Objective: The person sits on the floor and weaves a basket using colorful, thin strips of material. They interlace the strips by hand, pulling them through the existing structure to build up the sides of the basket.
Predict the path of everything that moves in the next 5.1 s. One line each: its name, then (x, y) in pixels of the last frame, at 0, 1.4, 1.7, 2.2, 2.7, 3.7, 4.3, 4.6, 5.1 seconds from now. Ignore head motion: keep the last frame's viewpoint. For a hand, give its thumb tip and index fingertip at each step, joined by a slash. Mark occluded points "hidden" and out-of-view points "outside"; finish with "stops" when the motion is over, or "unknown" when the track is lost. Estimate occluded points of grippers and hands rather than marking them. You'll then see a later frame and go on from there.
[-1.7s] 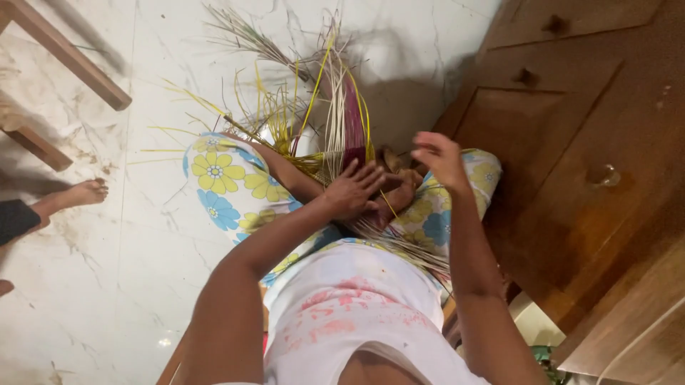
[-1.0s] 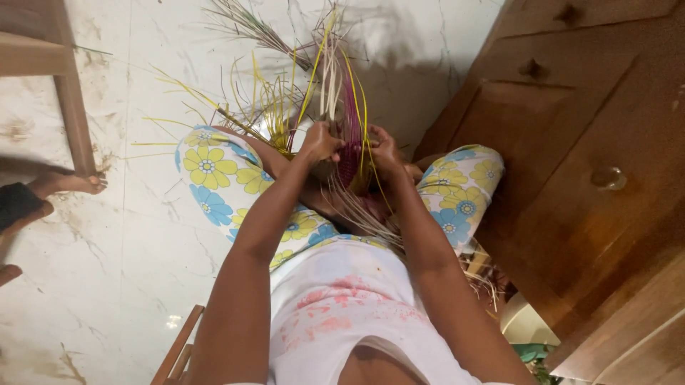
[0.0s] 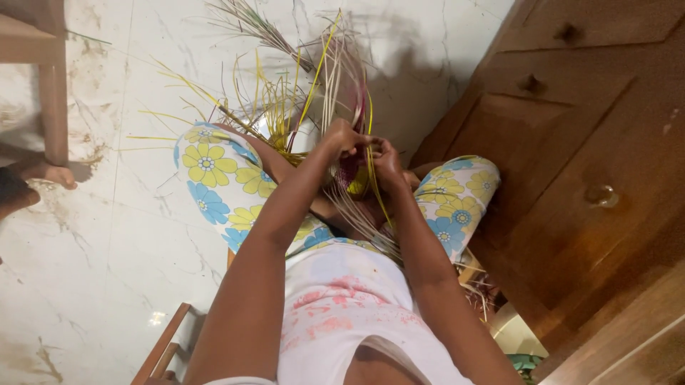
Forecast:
long yellow weaving strip: (376, 188) (384, 180) (382, 181) (454, 128) (428, 98) hidden (426, 117) (436, 114) (454, 108)
left hand: (371, 139)/(355, 145) (345, 112)/(347, 116) (335, 15)/(330, 6) (373, 113)/(378, 115) outside (413, 145)/(410, 146) (363, 128)/(364, 139) (356, 143)/(354, 141) (386, 125)/(384, 131)
right hand: (356, 156)/(370, 135) (364, 149)/(373, 131) (370, 139)/(374, 151) (439, 91)/(419, 107) (374, 132)/(378, 134) (379, 134)/(379, 135) (366, 127)/(369, 133) (371, 128)/(372, 131) (381, 128)/(377, 134)

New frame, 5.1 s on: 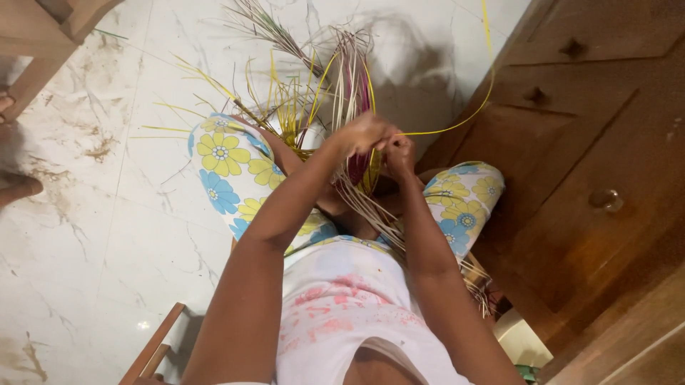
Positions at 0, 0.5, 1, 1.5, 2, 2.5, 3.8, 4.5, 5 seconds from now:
partly woven striped basket: (360, 167) (361, 168) (360, 167) (360, 163) (360, 156) (364, 155) (365, 146) (367, 137) (367, 144)
long yellow weaving strip: (462, 122) (465, 112) (467, 102) (367, 139) (315, 132) (368, 136) (362, 127) (338, 118) (344, 130)
left hand: (395, 135)/(392, 141) (391, 136)/(385, 140) (382, 134)/(384, 143) (351, 141)/(347, 141) (201, 72)/(201, 71) (363, 142)/(362, 143) (329, 131)/(327, 137) (199, 153)/(198, 150) (204, 162)/(201, 153)
right hand: (388, 139)/(384, 144) (385, 128)/(383, 133) (377, 129)/(380, 130) (386, 127)/(387, 131) (380, 132)/(380, 132) (378, 141)/(386, 119) (384, 133)/(384, 121) (388, 120)/(385, 108) (386, 133)/(384, 122)

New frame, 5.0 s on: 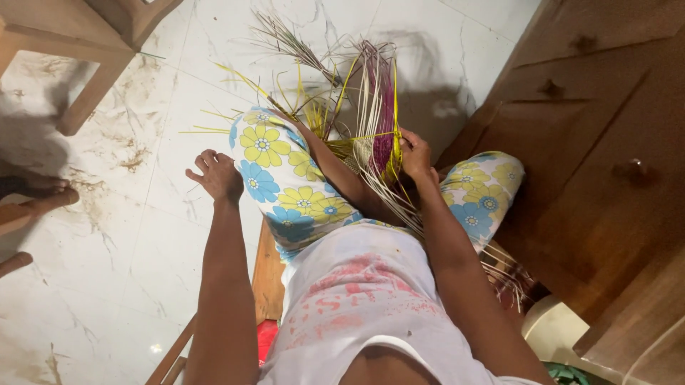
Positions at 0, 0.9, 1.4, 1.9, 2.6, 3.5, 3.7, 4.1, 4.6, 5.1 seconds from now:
partly woven striped basket: (381, 151) (382, 173) (385, 171) (387, 175) (389, 187) (375, 187) (375, 190) (387, 190) (379, 190) (388, 194)
long yellow weaving strip: (359, 138) (358, 159) (383, 155) (375, 164) hidden hidden hidden hidden hidden hidden
left hand: (225, 170)/(222, 163) (227, 194)/(216, 173) (371, 151)/(365, 147) (375, 123)/(381, 130) (366, 167)/(369, 166) (370, 168)/(370, 164) stops
right hand: (399, 140)/(398, 129) (400, 164)/(404, 149) (397, 163)/(410, 142) (392, 169)/(407, 144) (640, 79)/(620, 82) (371, 164)/(375, 163) (370, 178)/(373, 179) (376, 150)/(384, 146) (373, 176)/(382, 174) (374, 157)/(383, 149)

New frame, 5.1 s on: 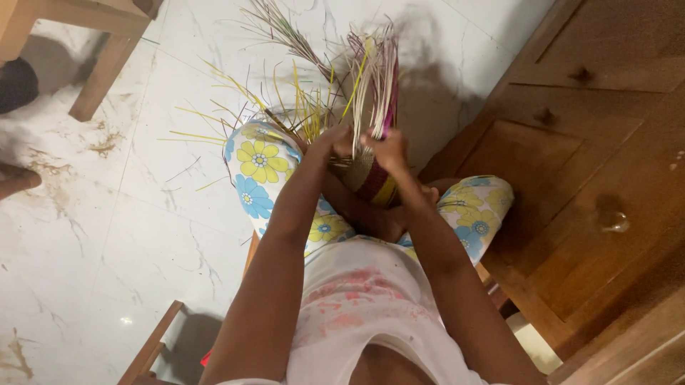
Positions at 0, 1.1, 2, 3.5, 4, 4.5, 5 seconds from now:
right hand: (360, 141)/(370, 133) (372, 146)/(382, 149) (364, 130)/(373, 130) (368, 159)/(376, 156) (374, 122)/(379, 115) (372, 159)/(379, 160) (369, 150)/(372, 148)

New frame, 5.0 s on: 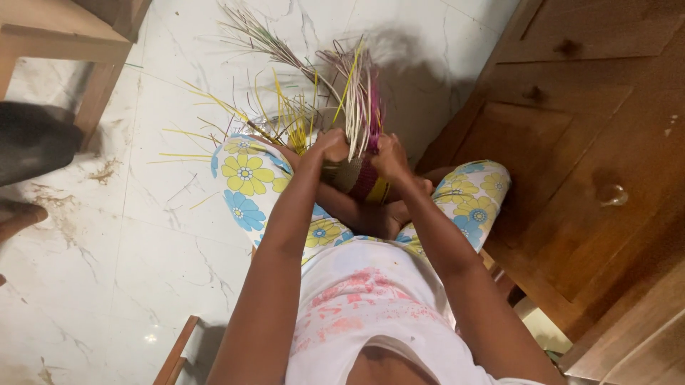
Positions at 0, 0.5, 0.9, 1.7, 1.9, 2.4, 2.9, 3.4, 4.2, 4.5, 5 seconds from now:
left hand: (353, 146)/(348, 151) (355, 153)/(349, 156) (357, 149)/(348, 151) (358, 146)/(349, 152) (354, 155)/(352, 158) (355, 145)/(349, 149) (354, 148)/(349, 151) (363, 150)/(359, 153) (359, 150)/(356, 151) (363, 150)/(357, 155) (368, 148)/(354, 152)
right hand: (362, 153)/(365, 152) (360, 165)/(366, 166) (360, 124)/(370, 113) (370, 157)/(373, 158) (377, 151)/(377, 151) (377, 159)/(376, 157) (374, 143)/(376, 139) (371, 127)/(376, 125) (372, 128)/(380, 126) (368, 162)/(379, 159) (371, 150)/(377, 143)

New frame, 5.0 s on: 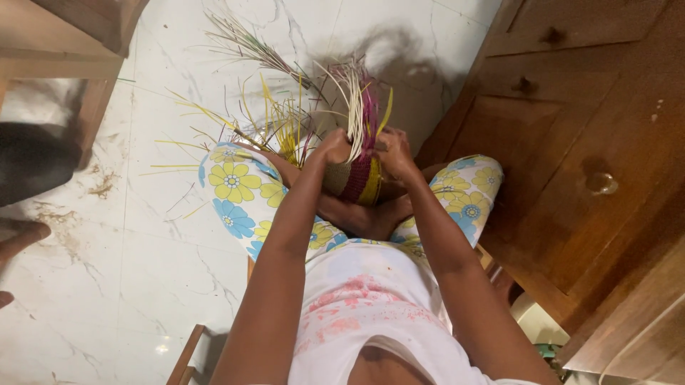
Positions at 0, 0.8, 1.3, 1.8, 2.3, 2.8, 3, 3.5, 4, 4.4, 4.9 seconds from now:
left hand: (361, 148)/(347, 153) (360, 148)/(349, 154) (352, 153)/(349, 156) (353, 152)/(350, 160) (358, 150)/(351, 156) (353, 154)/(351, 154) (354, 153)/(358, 152) (353, 152)/(352, 156) (356, 154)/(355, 155) (357, 126)/(358, 124) (346, 100)/(352, 100)
right hand: (363, 150)/(369, 143) (365, 148)/(366, 140) (368, 130)/(371, 127) (372, 147)/(373, 147) (373, 131)/(374, 127) (370, 149)/(374, 143) (371, 146)/(374, 143) (376, 138)/(372, 133) (370, 150)/(368, 141) (353, 152)/(367, 129) (456, 232)/(466, 223)

